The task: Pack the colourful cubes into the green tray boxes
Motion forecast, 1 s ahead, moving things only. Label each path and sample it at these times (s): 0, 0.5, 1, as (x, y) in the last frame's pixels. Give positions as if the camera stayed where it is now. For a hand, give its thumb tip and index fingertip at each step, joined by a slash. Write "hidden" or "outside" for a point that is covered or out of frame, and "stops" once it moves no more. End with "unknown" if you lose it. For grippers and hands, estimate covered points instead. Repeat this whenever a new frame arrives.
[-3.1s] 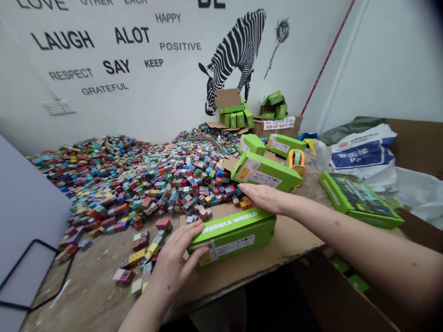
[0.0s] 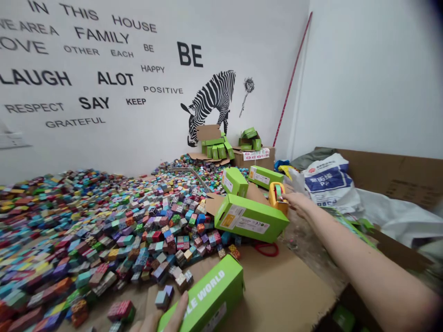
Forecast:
right hand: (280, 192)/(281, 194) (281, 206)/(283, 206) (264, 290)/(253, 251)

